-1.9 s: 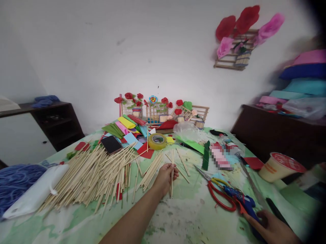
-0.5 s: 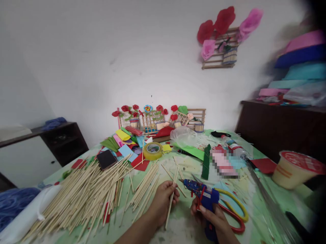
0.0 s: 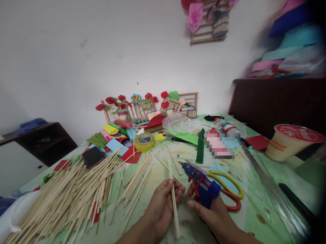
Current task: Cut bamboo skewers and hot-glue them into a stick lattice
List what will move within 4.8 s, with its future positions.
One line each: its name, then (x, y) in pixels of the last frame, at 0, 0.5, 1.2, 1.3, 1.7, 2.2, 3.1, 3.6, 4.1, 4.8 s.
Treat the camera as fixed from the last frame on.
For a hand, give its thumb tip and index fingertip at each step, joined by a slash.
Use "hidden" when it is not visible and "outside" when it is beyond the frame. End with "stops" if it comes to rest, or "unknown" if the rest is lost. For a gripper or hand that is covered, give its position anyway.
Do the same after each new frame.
blue hot glue gun: (202, 183) (193, 196) (214, 183) (218, 182) (218, 179) (208, 180) (204, 181) (204, 182) (205, 183) (208, 184)
bunch of bamboo skewers: (174, 197) (172, 193) (179, 202) (184, 207) (186, 210) (177, 201) stops
left hand: (174, 181)/(174, 181) (170, 177)/(169, 179) (185, 186)/(183, 190) (191, 194)/(190, 196) (195, 199)/(194, 201) (181, 182)/(182, 186) stops
right hand: (188, 199)/(189, 193) (181, 228)/(184, 204) (203, 194)/(197, 185) (206, 192)/(200, 188) (212, 183)/(206, 177) (200, 190)/(196, 190) (198, 192)/(197, 192) (198, 190)/(199, 196) (198, 192)/(198, 194) (211, 189)/(201, 198)

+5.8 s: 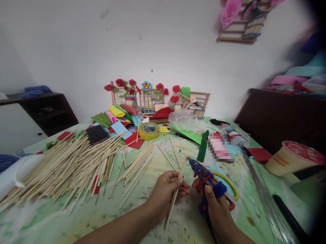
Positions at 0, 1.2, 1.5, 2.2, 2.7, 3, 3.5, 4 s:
blue hot glue gun: (206, 179) (219, 180) stops
bunch of bamboo skewers: (176, 192) (178, 188) (171, 175) (163, 174) (176, 165) (178, 173) (179, 165) (177, 163)
left hand: (185, 177)/(182, 178) (184, 176)/(186, 181) (161, 161)/(157, 158) (142, 163)/(146, 157) (172, 176)/(177, 168) (174, 183)/(174, 169) (159, 179)/(160, 160) (78, 193)/(79, 198)
right hand: (206, 184)/(198, 190) (175, 170)/(175, 175) (172, 155)/(170, 161) (159, 163)/(164, 161) (157, 167)/(168, 157) (160, 164)/(161, 161) (174, 158)/(175, 162) (170, 158)/(173, 161)

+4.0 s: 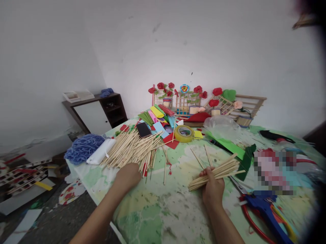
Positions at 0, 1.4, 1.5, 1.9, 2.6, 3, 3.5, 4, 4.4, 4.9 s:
bunch of bamboo skewers: (214, 174) (214, 174) (213, 174) (213, 174) (214, 176) (217, 172) (239, 175) (239, 174) (235, 174) (226, 176)
few long bamboo skewers: hidden hidden (135, 155) (130, 149) (161, 139) (200, 167) (188, 156) (195, 161) (201, 166) (188, 154)
left hand: (137, 172)/(136, 176) (142, 156)/(140, 159) (141, 155)/(138, 160) (133, 150)/(128, 153) (169, 146)/(167, 152) (202, 184)/(200, 187) (190, 172)/(188, 176) unknown
right hand: (207, 167)/(209, 170) (206, 167)/(208, 170) (206, 167)/(209, 170) (206, 168)/(209, 170) (208, 167)/(209, 170) (206, 165)/(206, 168) (236, 162)/(236, 167) (236, 162)/(233, 168) (233, 163)/(228, 167) (223, 163)/(220, 167)

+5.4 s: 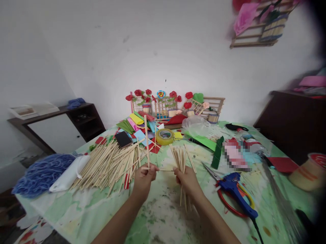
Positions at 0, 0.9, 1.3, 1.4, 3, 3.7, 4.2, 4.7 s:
bunch of bamboo skewers: (182, 176) (191, 167) (194, 166) (200, 163) (185, 173) (186, 172) (187, 172) (185, 168)
few long bamboo skewers: (148, 148) (182, 161) (189, 160) (197, 156) hidden hidden hidden hidden
left hand: (154, 166)/(157, 171) (174, 178)/(175, 189) (175, 181)/(175, 193) (172, 178)/(173, 187) (171, 142)/(171, 148) (158, 160)/(158, 157) (137, 156)/(138, 157) (187, 171)/(185, 152)
right hand: (174, 167)/(177, 173) (183, 161)/(178, 165) (187, 160)/(186, 161) (189, 159)/(190, 160) (178, 168)/(178, 170) (180, 167)/(182, 168) (180, 167)/(182, 168) (176, 169)/(176, 170)

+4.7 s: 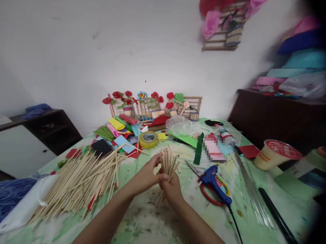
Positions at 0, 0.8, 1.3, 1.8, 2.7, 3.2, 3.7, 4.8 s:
bunch of bamboo skewers: (167, 171) (166, 169) (169, 169) (169, 168) (171, 165) (166, 178) stops
left hand: (168, 174)/(166, 155) (170, 172)/(171, 164) (130, 162)/(130, 158) (132, 152)/(128, 143) (182, 166)/(178, 161) (171, 158)/(173, 159) (173, 162)/(175, 159) (171, 164)/(173, 161)
right hand: (159, 174)/(159, 174) (160, 175)/(159, 169) (159, 173)/(163, 175) (161, 172)/(163, 175) (161, 175)/(164, 169) (162, 177)/(163, 179) (165, 177)/(163, 180) (160, 173)/(160, 168)

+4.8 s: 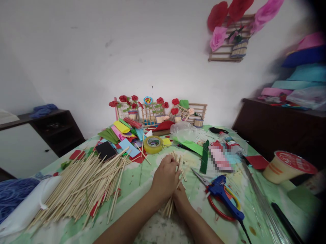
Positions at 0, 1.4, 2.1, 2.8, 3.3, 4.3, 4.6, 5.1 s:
bunch of bamboo skewers: (172, 188) (180, 181) stops
left hand: (179, 172)/(181, 169) (175, 165)/(176, 166) (172, 163)/(173, 167) (171, 163)/(173, 166) (171, 162)/(171, 168) (168, 166)/(170, 167) (158, 156)/(160, 158) (170, 163)/(171, 163)
right hand: (167, 180)/(166, 175) (174, 175)/(177, 175) (173, 176)/(174, 174) stops

